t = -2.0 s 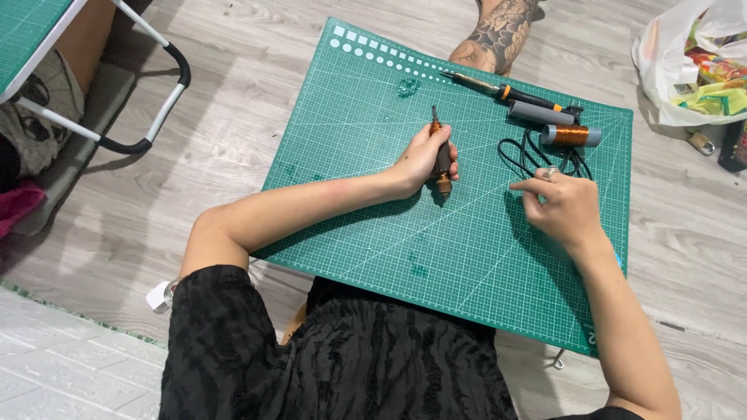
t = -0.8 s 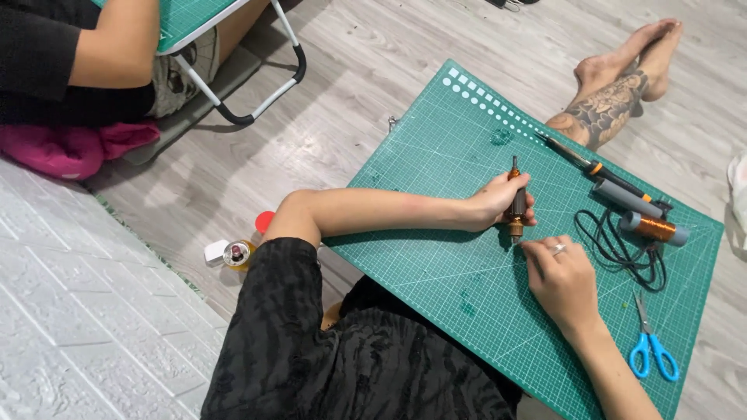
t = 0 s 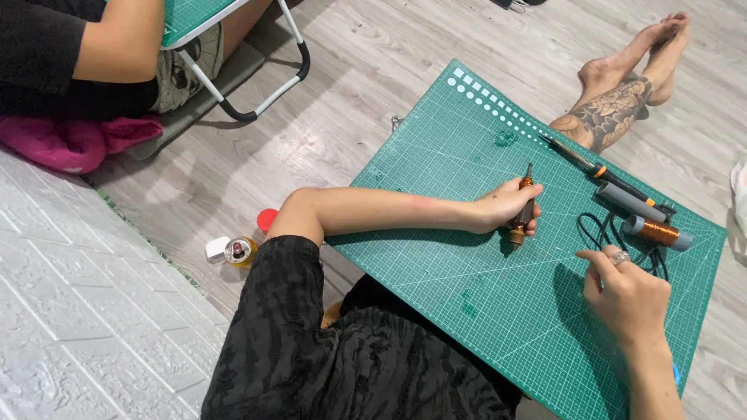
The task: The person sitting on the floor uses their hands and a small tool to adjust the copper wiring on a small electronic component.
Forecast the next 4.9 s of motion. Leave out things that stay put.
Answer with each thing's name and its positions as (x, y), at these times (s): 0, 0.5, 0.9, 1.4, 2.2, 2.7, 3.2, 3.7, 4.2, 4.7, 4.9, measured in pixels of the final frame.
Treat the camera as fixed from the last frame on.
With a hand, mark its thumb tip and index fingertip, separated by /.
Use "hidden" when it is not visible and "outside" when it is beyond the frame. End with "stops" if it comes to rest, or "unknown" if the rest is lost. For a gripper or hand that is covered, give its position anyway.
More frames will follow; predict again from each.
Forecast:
copper-wound motor armature: (523, 209) (523, 210) (522, 208) (513, 207) (512, 203) (515, 210) (510, 216) (505, 206) (506, 208) (522, 225) (517, 234)
left hand: (538, 187)/(538, 197) (539, 189)/(536, 201) (534, 185)/(535, 199) (527, 183)/(525, 192) (525, 179)/(524, 193) (535, 191)/(531, 202) (533, 201)/(527, 210) (523, 186)/(518, 195) (525, 189)/(521, 199) (549, 224)/(541, 229) (543, 234)/(538, 243)
right hand: (602, 263)/(588, 252) (591, 274)/(578, 258) (579, 283)/(566, 271) (508, 294)/(492, 272) (508, 306)/(490, 290) (625, 274)/(609, 256) (654, 269)/(664, 259) (699, 280)/(699, 292) (691, 278)/(716, 276) (562, 262)/(574, 246) (529, 264)/(539, 252)

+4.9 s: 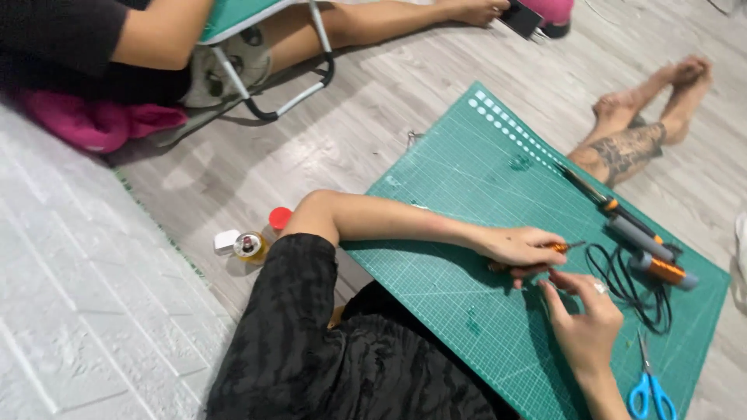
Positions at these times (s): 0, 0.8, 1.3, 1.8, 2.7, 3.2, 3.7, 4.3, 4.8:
right hand: (545, 286)/(556, 276) (563, 287)/(558, 269) (569, 287)/(561, 269) (568, 287)/(560, 270) (565, 279)/(555, 268) stops

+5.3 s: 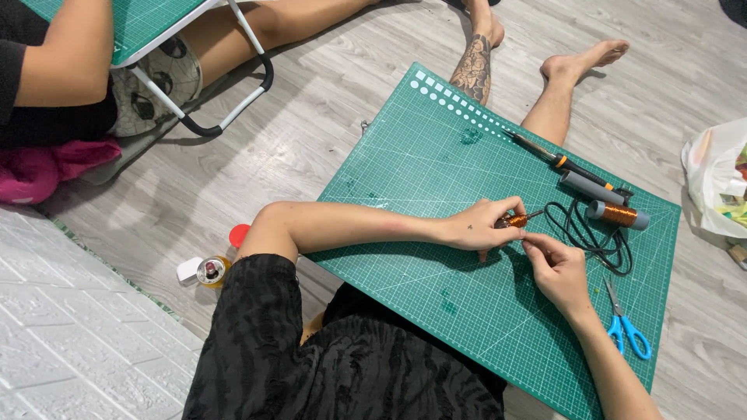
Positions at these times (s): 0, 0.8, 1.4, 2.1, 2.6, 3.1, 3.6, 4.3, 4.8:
copper-wound motor armature: (498, 226) (500, 227) (498, 225) (497, 224) (498, 224) (498, 223) (499, 223) (504, 235) (495, 261)
left hand: (520, 231)/(522, 225) (521, 230)/(523, 224) (520, 229)/(523, 224) (517, 226)/(520, 222) (519, 228)/(520, 223) (518, 228)/(520, 223) (519, 229)/(520, 223) (524, 242)/(528, 234) (507, 271)/(526, 268)

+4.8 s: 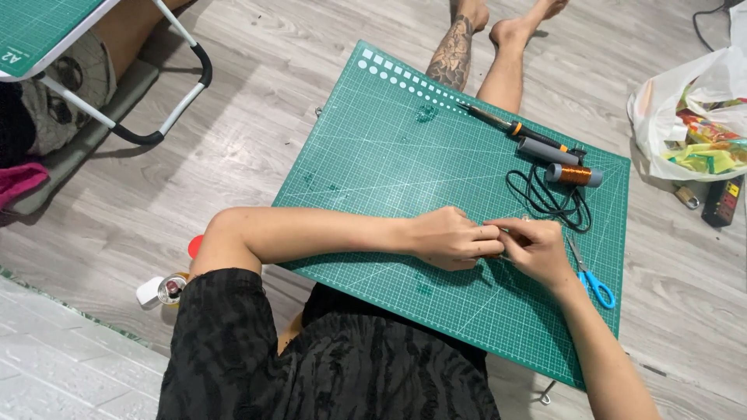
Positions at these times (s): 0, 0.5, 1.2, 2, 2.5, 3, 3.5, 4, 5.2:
copper-wound motor armature: (465, 240) (468, 246) (469, 242) (471, 241) (471, 242) (470, 242) (469, 240) (468, 226) (471, 198)
left hand: (477, 249)/(495, 243) (476, 249)/(487, 244) (478, 245)/(494, 234) (479, 246)/(492, 232) (479, 245)/(493, 233) (478, 245)/(492, 231) (480, 246)/(487, 232) (482, 234)/(487, 211) (489, 210)/(488, 186)
right hand: (498, 228)/(489, 221) (491, 230)/(484, 224) (498, 228)/(493, 221) (500, 228)/(494, 221) (499, 227)/(493, 222) (499, 227)/(492, 220) (501, 226)/(492, 218) (498, 221)/(496, 218) (502, 214)/(490, 206)

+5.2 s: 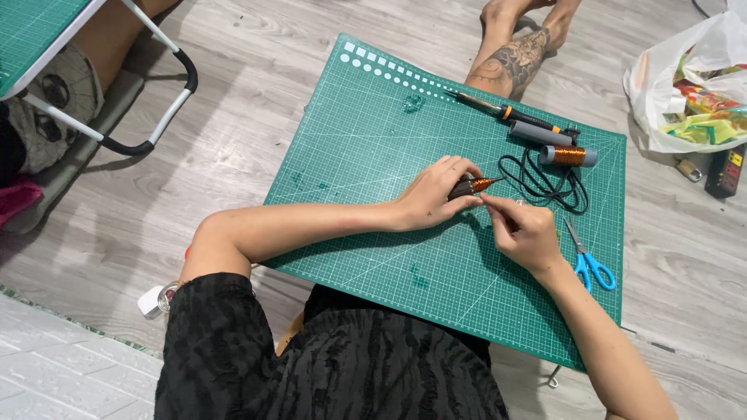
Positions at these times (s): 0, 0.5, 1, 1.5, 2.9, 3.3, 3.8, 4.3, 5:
copper-wound motor armature: (462, 189) (472, 207) (479, 214) (472, 214) (476, 217) (468, 207) (463, 186) (469, 219) (463, 191)
left hand: (481, 200)/(479, 176) (488, 219)/(492, 197) (489, 226)/(495, 210) (481, 229)/(489, 203) (485, 224)/(490, 216) (481, 217)/(487, 194) (479, 192)/(481, 175) (483, 231)/(493, 216) (480, 198)/(489, 180)
right hand: (494, 203)/(481, 196) (498, 212)/(488, 207) (507, 216)/(499, 210) (503, 205)/(501, 203) (505, 211)/(495, 200) (501, 208)/(500, 209) (505, 201)/(491, 201) (506, 203)/(503, 202) (502, 208)/(485, 198)

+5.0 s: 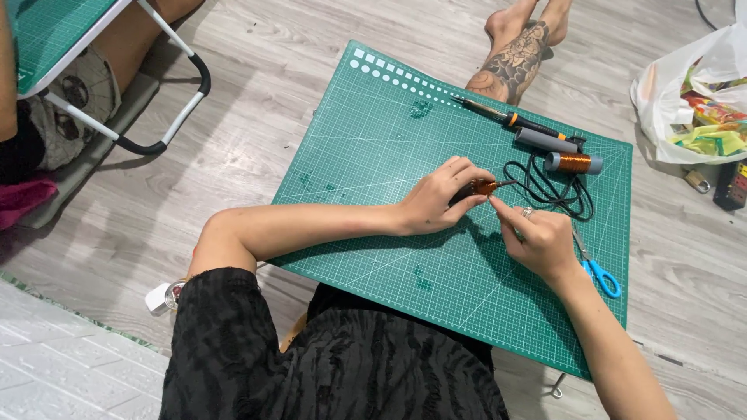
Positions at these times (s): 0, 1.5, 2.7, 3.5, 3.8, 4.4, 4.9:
copper-wound motor armature: (469, 190) (477, 229) (475, 224) (475, 200) (476, 227) (470, 200) (475, 216)
left hand: (486, 197)/(495, 179) (488, 246)/(498, 231) (486, 240)/(494, 224) (491, 211)/(498, 199) (487, 243)/(498, 230) (483, 205)/(493, 194) (490, 227)/(502, 215)
right hand: (508, 208)/(491, 197) (513, 200)/(508, 199) (516, 197)/(513, 200) (521, 200)/(514, 209) (518, 201)/(509, 206) (501, 209)/(500, 215) (509, 207)/(496, 215)

